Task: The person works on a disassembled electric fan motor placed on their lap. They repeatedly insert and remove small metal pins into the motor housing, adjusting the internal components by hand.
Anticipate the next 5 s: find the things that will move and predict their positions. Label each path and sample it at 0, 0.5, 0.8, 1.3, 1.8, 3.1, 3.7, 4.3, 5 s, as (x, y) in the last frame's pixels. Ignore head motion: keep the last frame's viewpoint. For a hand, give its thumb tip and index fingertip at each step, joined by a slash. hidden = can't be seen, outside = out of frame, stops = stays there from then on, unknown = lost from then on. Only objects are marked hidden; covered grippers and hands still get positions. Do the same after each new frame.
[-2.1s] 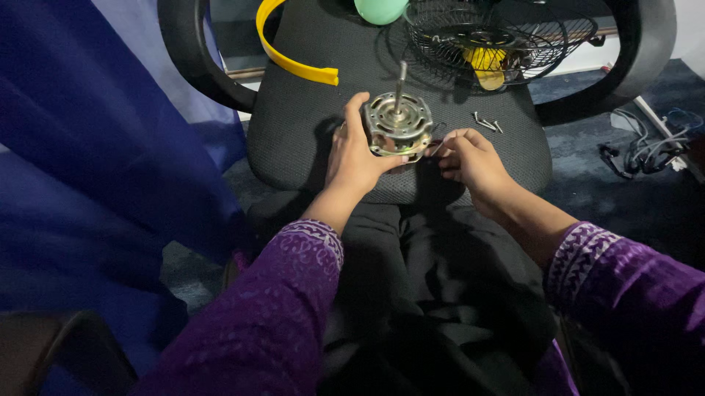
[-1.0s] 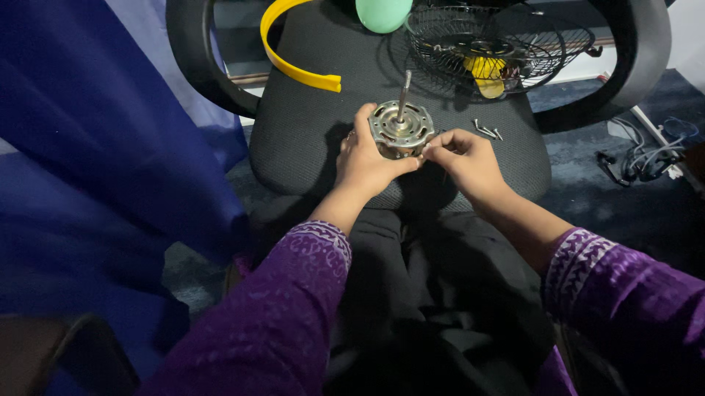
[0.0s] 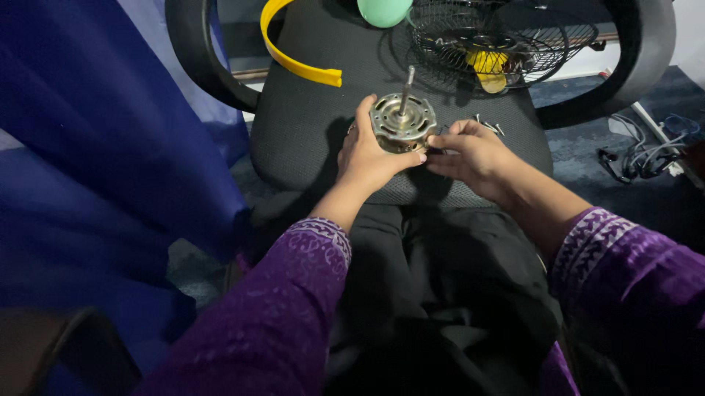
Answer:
small silver screw: (488, 127) (488, 127) (488, 127) (488, 127) (488, 127) (493, 125) (441, 126) (426, 130) (421, 149)
left hand: (420, 160)/(368, 95) (419, 157)/(362, 92) (421, 157)/(366, 95) (407, 177)/(350, 114) (416, 170)/(366, 118) (374, 147)/(375, 137) (374, 146)/(372, 131) (380, 133)/(378, 132) (383, 133)/(375, 132)
right hand: (436, 139)/(450, 132) (440, 139)/(435, 141) (434, 145)/(434, 147) (454, 125)/(459, 111) (496, 134)/(502, 123) (502, 121)/(501, 128) (448, 125)/(447, 120) (433, 129)/(431, 123) (430, 149)/(434, 143)

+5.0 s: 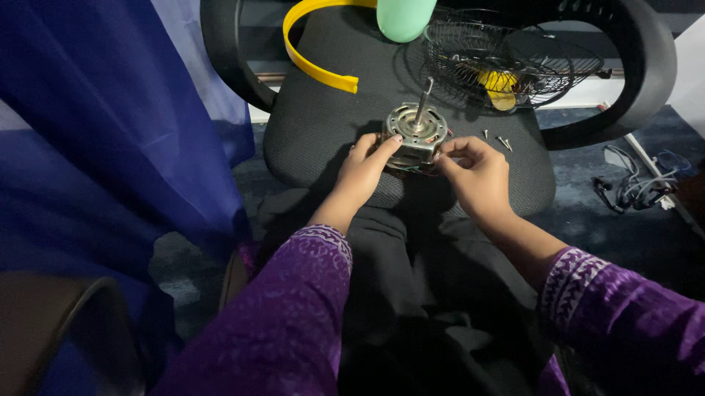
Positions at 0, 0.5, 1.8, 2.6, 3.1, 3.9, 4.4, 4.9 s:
left hand: (396, 139)/(387, 139) (395, 139)/(391, 141) (403, 174)/(380, 134) (419, 178)/(381, 136) (421, 155)/(380, 132) (415, 144)/(380, 135) (424, 178)/(378, 133) (409, 177)/(375, 132)
right hand: (440, 158)/(444, 153) (439, 146)/(438, 147) (440, 166)/(437, 165) (439, 151)/(440, 160) (445, 149)/(437, 153) (444, 145)/(442, 148) (449, 155)/(439, 155) (431, 176)/(431, 163)

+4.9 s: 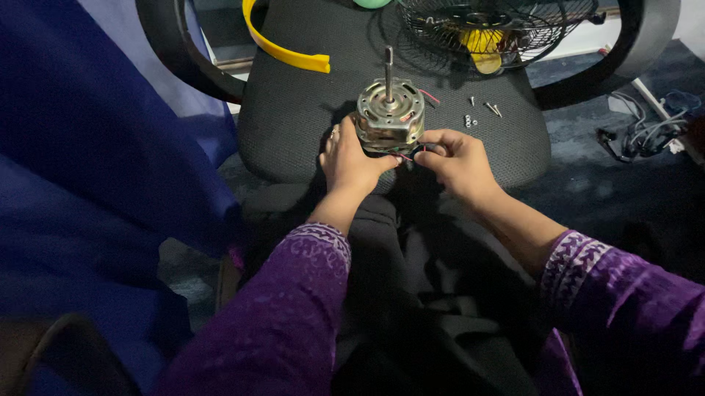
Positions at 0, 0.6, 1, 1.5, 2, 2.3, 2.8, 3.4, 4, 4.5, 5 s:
left hand: (397, 162)/(356, 117) (393, 165)/(356, 114) (394, 168)/(356, 116) (392, 167)/(357, 116) (400, 164)/(361, 114) (399, 165)/(361, 116) (399, 164)/(360, 121) (401, 159)/(361, 132) stops
right hand: (419, 158)/(418, 145) (417, 158)/(412, 139) (420, 160)/(419, 148) (414, 158)/(417, 166) (425, 152)/(424, 158) (428, 156)/(430, 162) (458, 134)/(448, 128) (435, 130)/(441, 118) (424, 137)/(442, 118) (425, 128)/(437, 122) (432, 126)/(464, 117)

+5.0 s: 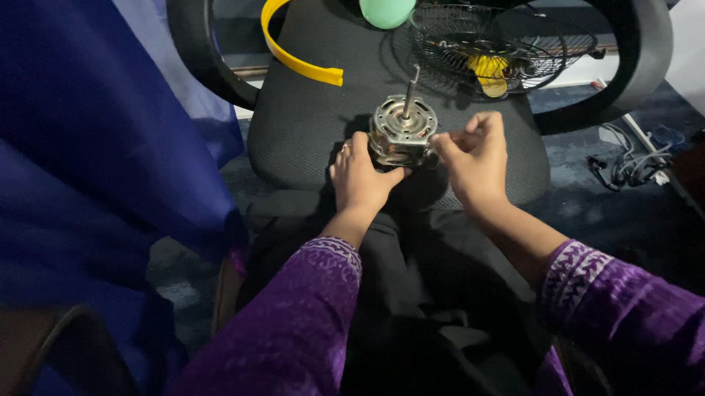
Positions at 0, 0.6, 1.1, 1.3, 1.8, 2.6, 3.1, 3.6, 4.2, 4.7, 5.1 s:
metal fan motor with shaft: (403, 131) (406, 131) (406, 130) (405, 130) (403, 131) (403, 129) (402, 129) (395, 121) (385, 117) (398, 119) (397, 127)
left hand: (405, 172)/(369, 141) (408, 175)/(371, 141) (392, 159)/(367, 131) (377, 141)/(380, 132) (374, 144)/(369, 135) (401, 190)/(408, 128) (399, 169)/(429, 124) (405, 159)/(416, 109) (400, 143)/(385, 91) (417, 131)/(385, 92) (385, 121)/(367, 96)
right hand: (439, 139)/(470, 132) (432, 155)/(436, 154) (433, 153)/(433, 154) (430, 153)/(431, 154) (429, 154)/(431, 151) (442, 152)/(430, 164) (436, 153)/(430, 159) (442, 149)/(427, 152) (423, 135)/(421, 142) (439, 114)/(435, 122) (434, 129)/(427, 129)

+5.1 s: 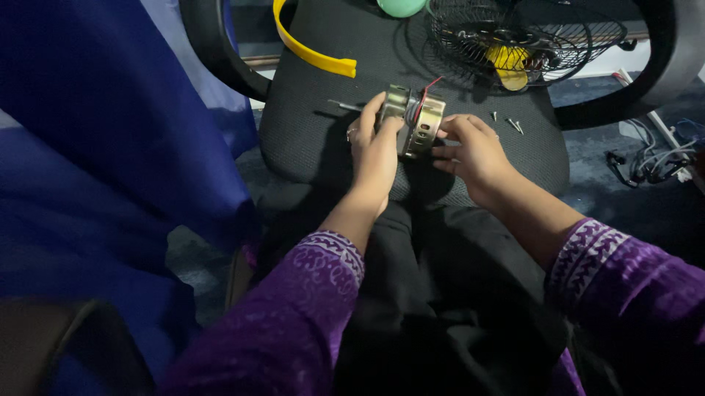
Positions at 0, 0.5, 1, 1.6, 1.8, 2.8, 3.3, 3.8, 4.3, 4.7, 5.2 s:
left hand: (400, 114)/(381, 88) (416, 136)/(396, 107) (427, 133)/(407, 118) (413, 125)/(405, 125) (415, 126)/(407, 127) (443, 134)/(399, 85) (439, 133)/(398, 90) (422, 132)/(396, 99) (430, 157)/(417, 133) (405, 162)/(413, 130) (401, 168)/(413, 122)
right hand: (449, 123)/(442, 122) (446, 128)/(441, 122) (440, 126)/(433, 100) (444, 131)/(441, 105) (444, 124)/(441, 108) (442, 125)/(443, 111) (441, 127)/(443, 109) (442, 125)/(443, 110) (452, 129)/(441, 106) (442, 162)/(440, 104) (434, 165)/(437, 97)

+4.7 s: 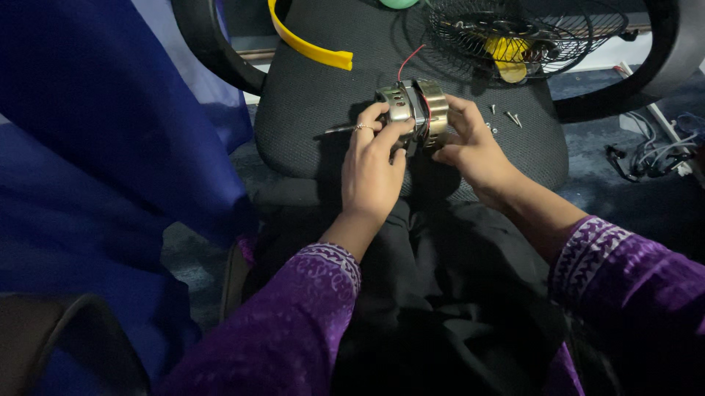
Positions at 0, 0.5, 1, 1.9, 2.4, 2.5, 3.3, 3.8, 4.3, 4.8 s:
left hand: (403, 157)/(411, 125) (399, 164)/(412, 116) (404, 168)/(405, 115) (406, 167)/(404, 111) (408, 166)/(405, 110) (408, 166)/(404, 110) (454, 138)/(415, 99) (438, 126)/(414, 100) (435, 129)/(410, 112) (435, 123)/(408, 109)
right hand: (441, 158)/(439, 98) (433, 160)/(436, 91) (430, 163)/(429, 95) (436, 155)/(437, 103) (442, 147)/(434, 154) (439, 148)/(435, 153) (451, 113)/(451, 97) (443, 120)/(441, 101) (446, 114)/(446, 121) (442, 104)/(448, 117)

